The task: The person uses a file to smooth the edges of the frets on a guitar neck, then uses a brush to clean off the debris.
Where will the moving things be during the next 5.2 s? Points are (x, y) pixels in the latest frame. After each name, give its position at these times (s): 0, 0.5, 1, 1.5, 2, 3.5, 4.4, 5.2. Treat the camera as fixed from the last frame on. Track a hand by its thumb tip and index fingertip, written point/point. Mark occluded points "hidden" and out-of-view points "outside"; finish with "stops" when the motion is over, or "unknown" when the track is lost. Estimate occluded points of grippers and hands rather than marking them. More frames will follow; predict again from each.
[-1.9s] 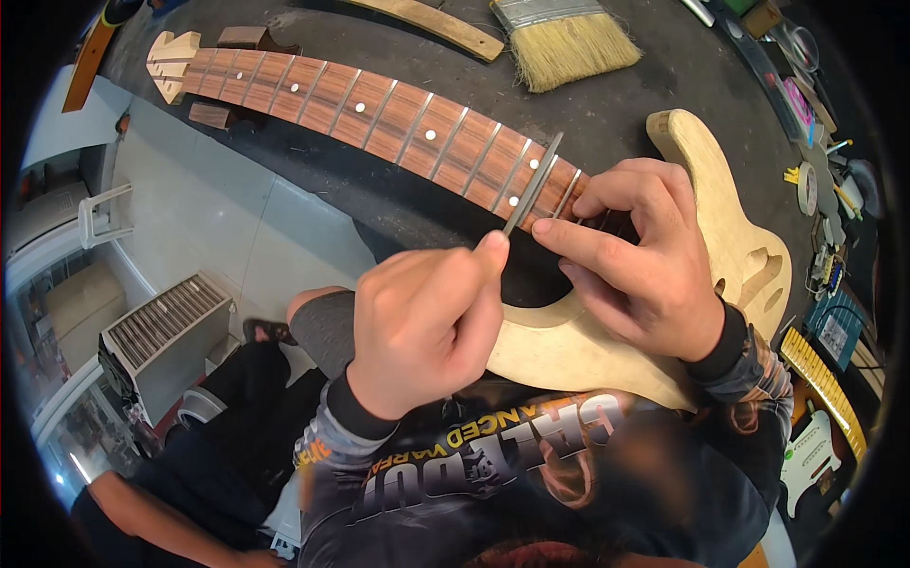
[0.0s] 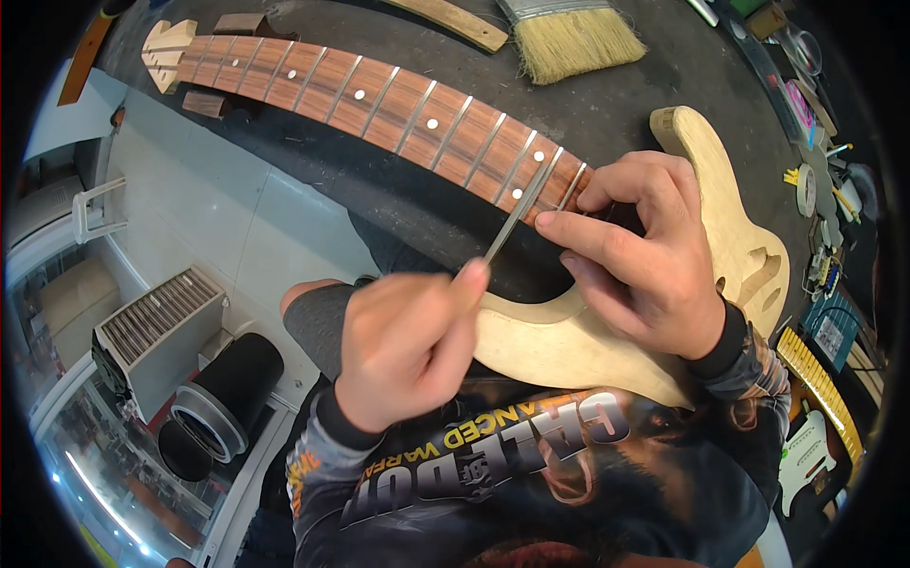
slim metal fret file: (516, 214) (543, 178) (493, 257) (517, 218) (490, 260) (491, 253) (552, 148) (546, 169)
left hand: (465, 291)/(484, 270) (486, 275)/(500, 253) (448, 320)/(459, 315) (466, 297)/(481, 276) (449, 325)/(456, 322) (450, 309)/(468, 296) (498, 242)/(510, 226) (494, 248)/(513, 230)

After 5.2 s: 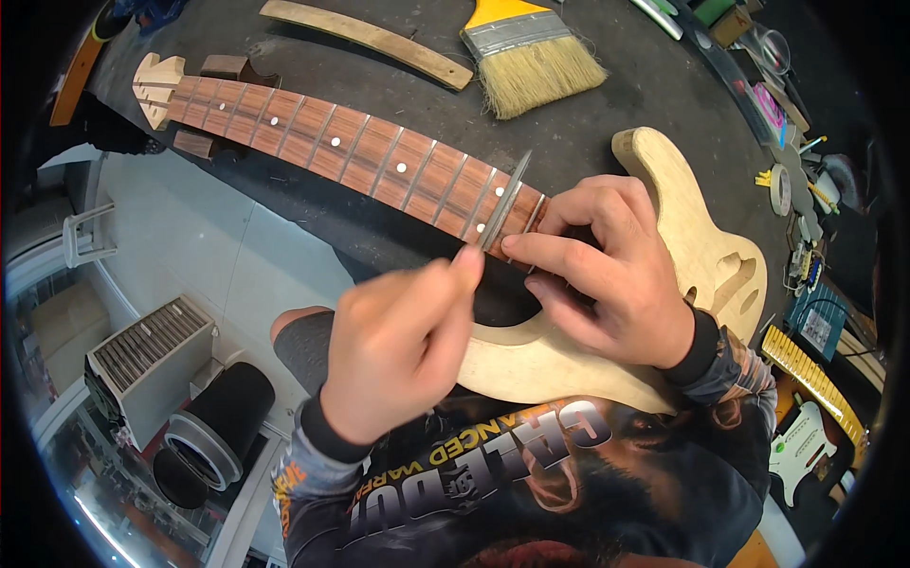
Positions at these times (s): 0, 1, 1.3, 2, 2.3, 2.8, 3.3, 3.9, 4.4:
slim metal fret file: (505, 203) (517, 176) (501, 197) (463, 273) (469, 271) (459, 291) (499, 196) (511, 212) (510, 212)
left hand: (460, 281)/(475, 264) (472, 272)/(483, 245) (455, 294)/(469, 269) (432, 333)/(447, 313) (436, 337)/(446, 321) (419, 350)/(429, 346) (456, 294)/(457, 259) (460, 295)/(474, 261) (458, 301)/(481, 257)

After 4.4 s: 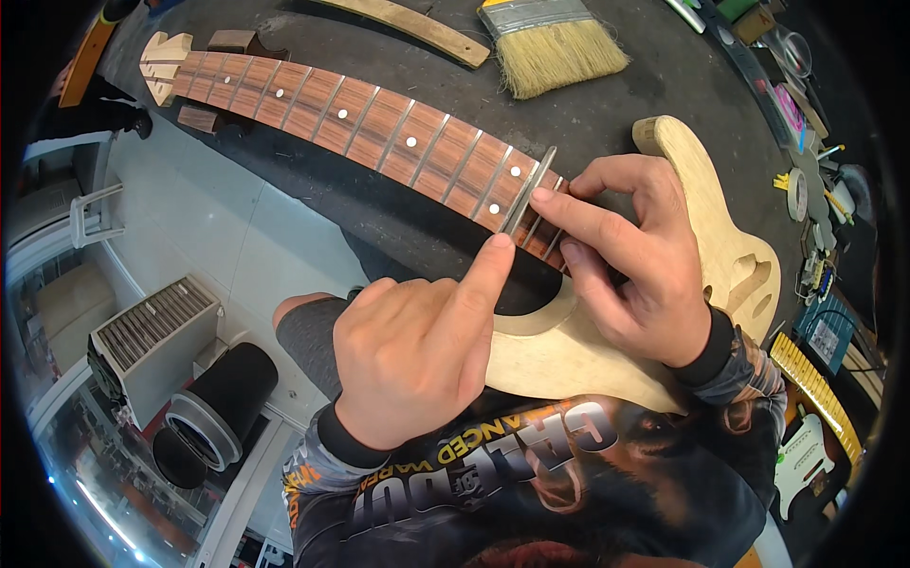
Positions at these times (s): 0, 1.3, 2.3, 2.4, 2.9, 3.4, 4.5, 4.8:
slim metal fret file: (529, 193) (537, 170) (540, 159) (525, 195) (508, 217) (539, 167) (491, 256) (491, 255)
left hand: (470, 283)/(497, 237) (467, 291)/(511, 221) (472, 276)/(519, 213) (466, 286)/(507, 240) (456, 303)/(497, 250) (470, 277)/(515, 208) (433, 334)/(465, 292) (433, 335)/(463, 295)
right hand: (591, 240)/(542, 193) (592, 233)/(552, 197) (586, 235)/(550, 202) (588, 236)/(553, 203) (588, 236)/(550, 204) (590, 233)/(551, 201) (587, 230)/(559, 203) (594, 219)/(557, 201)

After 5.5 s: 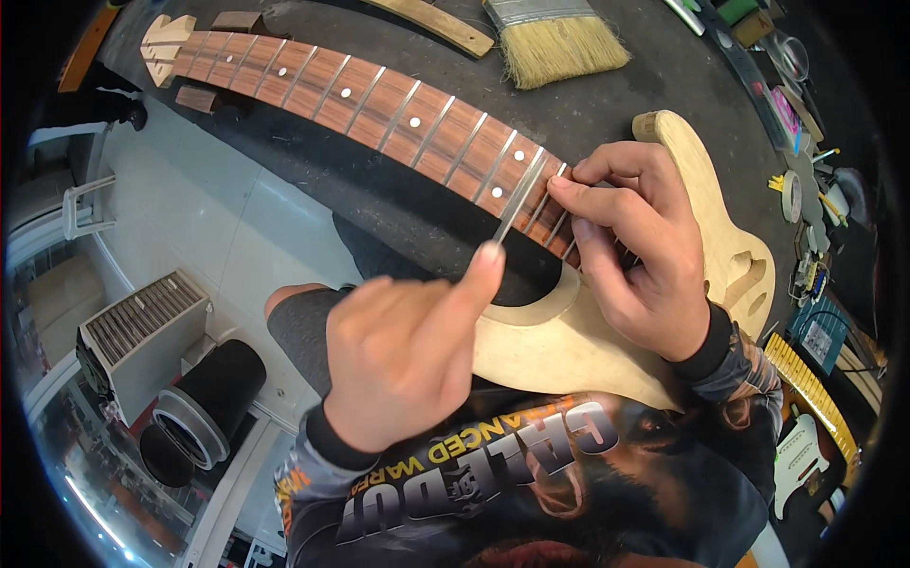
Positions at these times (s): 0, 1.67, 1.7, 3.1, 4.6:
slim metal fret file: (520, 199) (491, 250) (484, 256) (383, 196) (493, 245)
left hand: (443, 310)/(478, 263) (438, 323)/(471, 285) (435, 324)/(468, 285) (377, 288)/(358, 220) (434, 333)/(467, 278)
right hand: (596, 211)/(560, 188) (590, 215)/(568, 188) (588, 214)/(566, 188) (576, 237)/(532, 195) (587, 245)/(532, 215)

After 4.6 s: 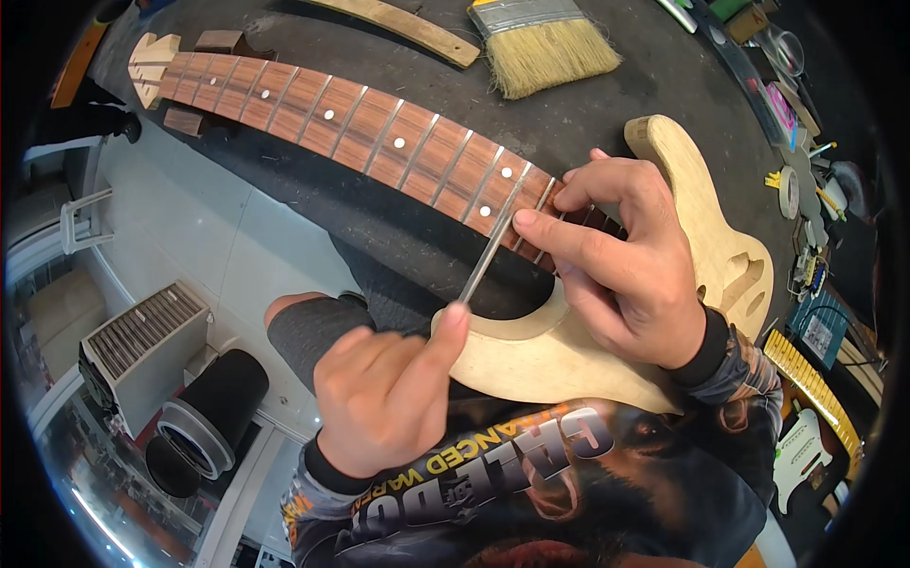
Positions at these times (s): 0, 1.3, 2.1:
slim metal fret file: (486, 257) (510, 226) (486, 264)
left hand: (431, 346)/(462, 291) (450, 315)/(486, 259) (435, 343)/(461, 295)

